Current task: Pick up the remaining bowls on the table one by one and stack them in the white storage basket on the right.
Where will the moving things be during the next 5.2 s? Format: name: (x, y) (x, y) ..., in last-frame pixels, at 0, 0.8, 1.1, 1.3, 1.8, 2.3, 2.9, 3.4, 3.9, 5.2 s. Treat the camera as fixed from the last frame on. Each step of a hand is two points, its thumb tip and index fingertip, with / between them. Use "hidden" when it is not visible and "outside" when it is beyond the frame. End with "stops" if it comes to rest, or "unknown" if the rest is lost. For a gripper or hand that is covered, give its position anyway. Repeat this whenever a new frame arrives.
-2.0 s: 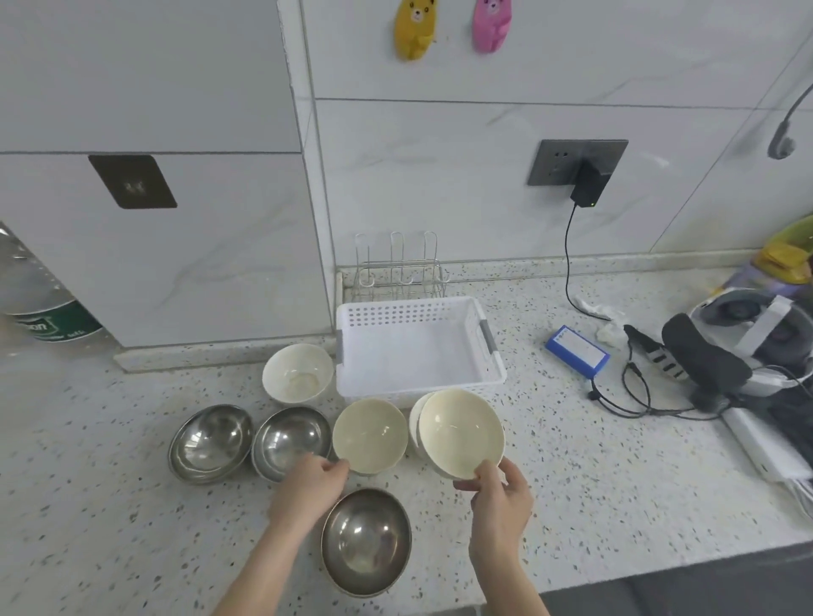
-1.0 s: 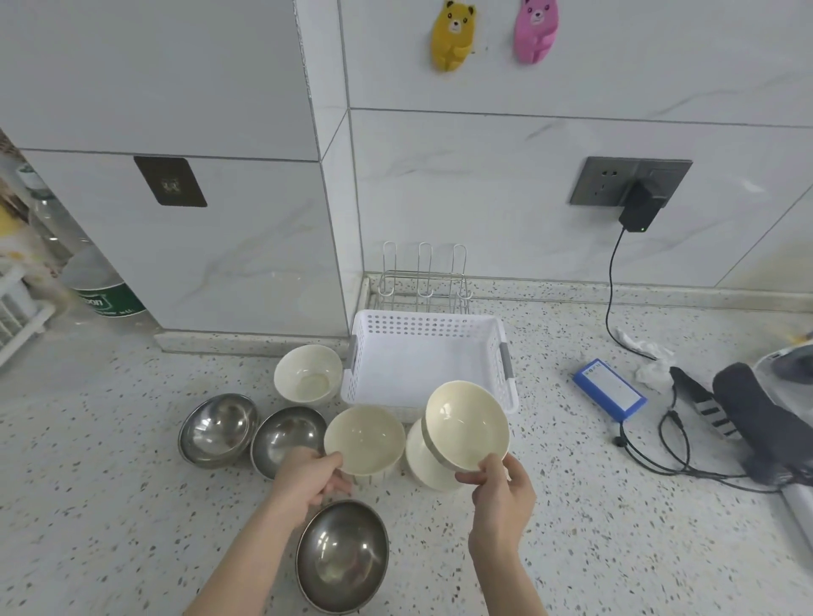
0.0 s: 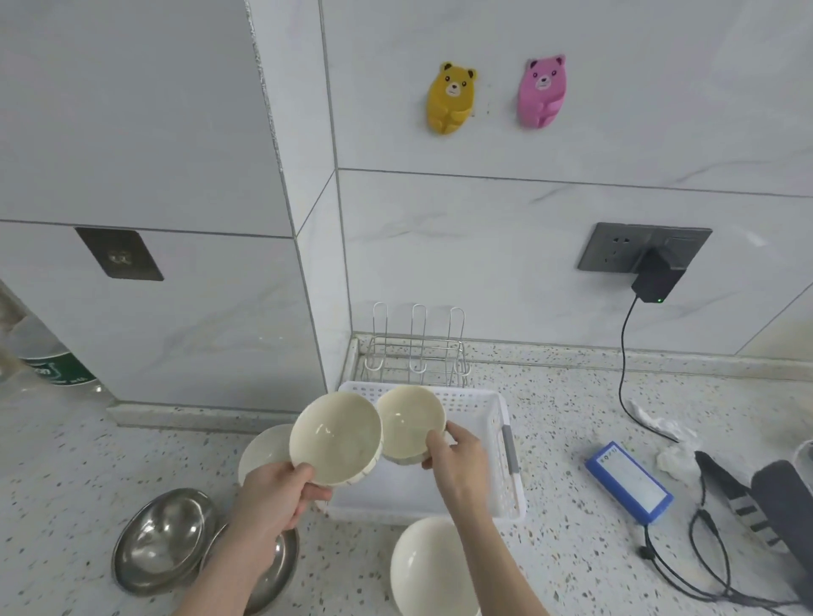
cream ceramic bowl with grid pattern: (410, 423) (382, 427) (382, 447) stops
cream ceramic bowl with grid pattern: (337, 438) (319, 428) (350, 423) (371, 416) (385, 412) (378, 416) stops
white ceramic bowl: (432, 568) (432, 568) (432, 568) (432, 568) (432, 568) (432, 568) (432, 568) (432, 568) (432, 568) (485, 566)
white ceramic bowl with stained bottom: (266, 453) (266, 453) (266, 453) (266, 453) (266, 453) (266, 453) (266, 453) (266, 453) (275, 466) (307, 453)
left hand: (307, 475)/(317, 473) (296, 465)/(306, 463) (318, 453)/(330, 459) (336, 439)/(349, 450) (361, 425)/(353, 418) (326, 443)/(323, 431) (261, 490)/(267, 487) (242, 470)/(232, 461) (239, 479)/(234, 479) (270, 469)/(282, 474)
right hand: (431, 433)/(424, 435) (404, 447)/(394, 436) (409, 432)/(422, 429) (420, 411)/(406, 421) (414, 429)/(409, 419) (407, 432)/(400, 436) (410, 448)/(422, 435) (428, 583)/(455, 545) outside (497, 612)/(502, 592)

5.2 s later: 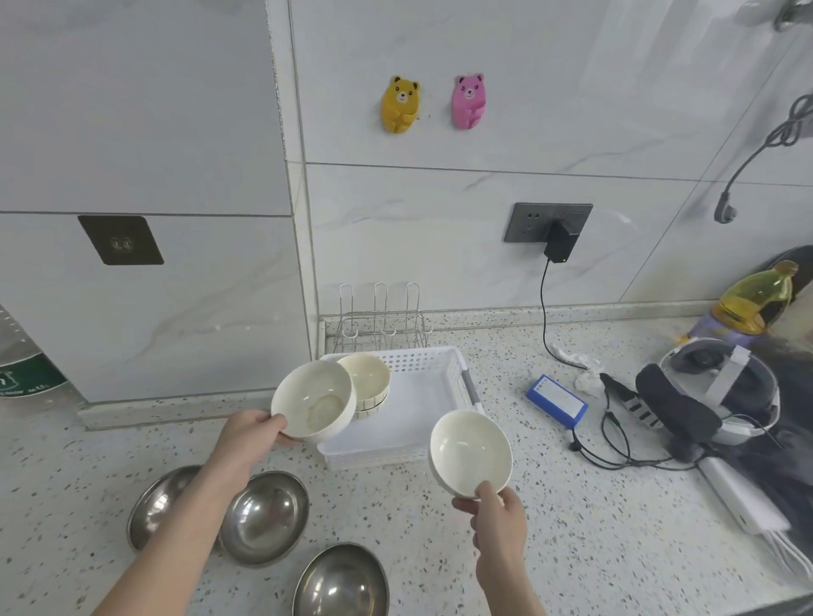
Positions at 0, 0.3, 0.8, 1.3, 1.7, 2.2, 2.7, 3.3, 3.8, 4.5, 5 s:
white ceramic bowl: (470, 453) (483, 428) (450, 375) (425, 381) (425, 385) (426, 401) stops
white ceramic bowl with stained bottom: (314, 401) (342, 391) (341, 385) (361, 378) (372, 374) (388, 371) (422, 373) (432, 363) (430, 373) stops
left hand: (280, 423)/(292, 425) (309, 414)/(321, 419) (312, 409)/(326, 413) (334, 400)/(348, 401) (348, 394)/(358, 395) (363, 389)/(374, 395) (395, 384)/(401, 394) (417, 376)/(402, 363) (417, 387)/(414, 364) (387, 379)/(389, 381) (265, 480)/(273, 491)
right hand: (481, 491)/(482, 482) (498, 459)/(498, 450) (469, 398)/(459, 396) (445, 403)/(437, 404) (441, 410)/(435, 409) (455, 391)/(449, 407) (446, 387)/(438, 382) (455, 376)/(448, 368) (450, 381)/(449, 372) (456, 379)/(463, 365) (405, 501)/(397, 503)

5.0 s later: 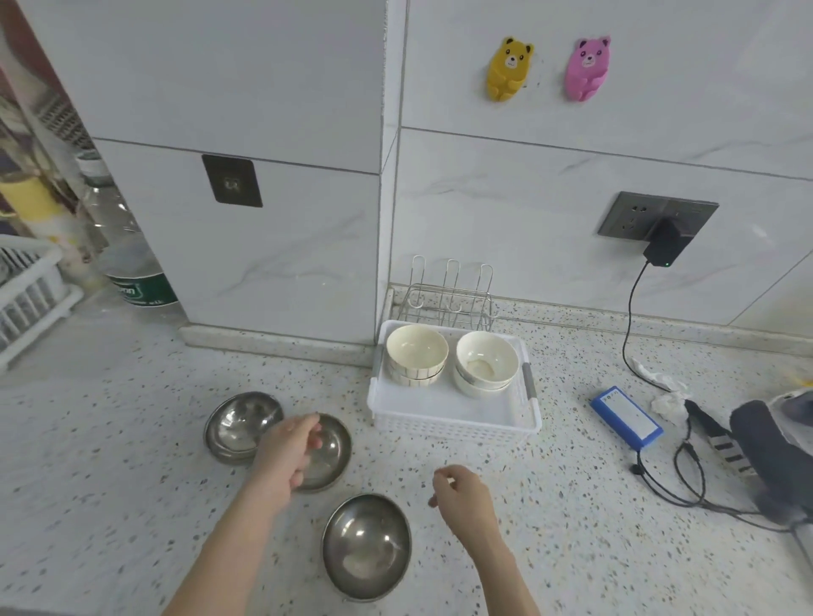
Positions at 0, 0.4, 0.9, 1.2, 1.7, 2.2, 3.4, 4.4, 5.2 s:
stainless steel bowl: (366, 546) (366, 546) (375, 535) (402, 526) (495, 456) (513, 401) (482, 403) (506, 416) (506, 416)
stainless steel bowl: (320, 452) (320, 452) (309, 454) (311, 450) (357, 410) (393, 382) (411, 393) stops
left hand: (316, 419)/(321, 431) (274, 467)/(275, 485) (292, 476)/(292, 472) (288, 471)/(292, 460) (334, 418)/(328, 404) (374, 388)/(367, 376) (393, 389)/(392, 384) (389, 381)/(389, 391) (390, 372)/(378, 370)
right hand: (440, 473)/(432, 474) (394, 535)/(413, 529) (392, 578)/(406, 544) (408, 565)/(434, 535) (510, 483)/(542, 467) (550, 400)/(538, 402) (506, 391)/(512, 393) (436, 375)/(436, 381) (438, 391)/(433, 395)

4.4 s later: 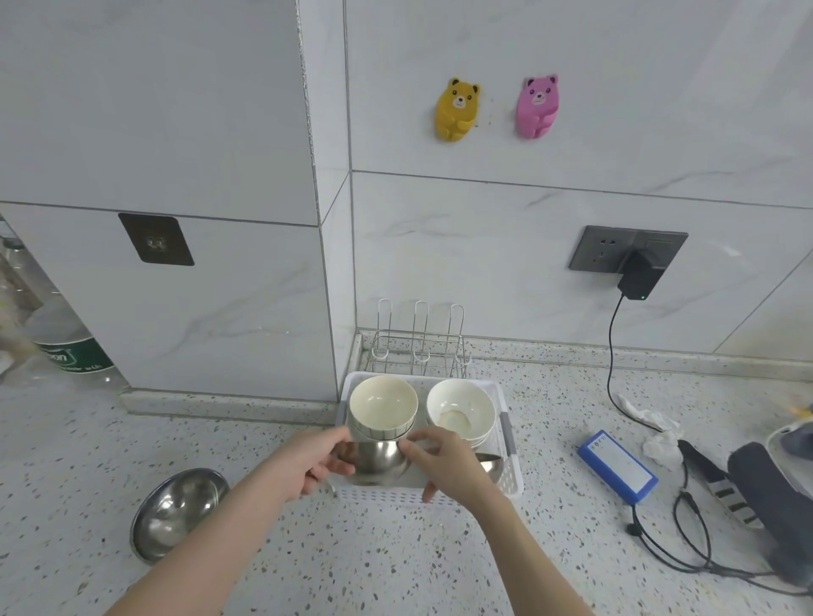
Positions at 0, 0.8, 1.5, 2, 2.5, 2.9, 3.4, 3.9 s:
stainless steel bowl: (178, 513) (178, 513) (194, 512) (213, 471) (363, 421) (381, 420) (380, 432) (382, 441)
left hand: (349, 449)/(350, 459) (352, 434)/(340, 432) (148, 518)/(128, 488) (183, 480)/(187, 467) (339, 382)/(337, 423) (362, 380)/(356, 418) (356, 400)/(346, 417) (348, 417)/(355, 424)
right hand: (400, 441)/(402, 445) (404, 456)/(401, 461) (231, 539)/(252, 505) (218, 488)/(227, 446) (392, 405)/(386, 418) (413, 397)/(413, 434) (403, 411)/(409, 440) (413, 427)/(410, 446)

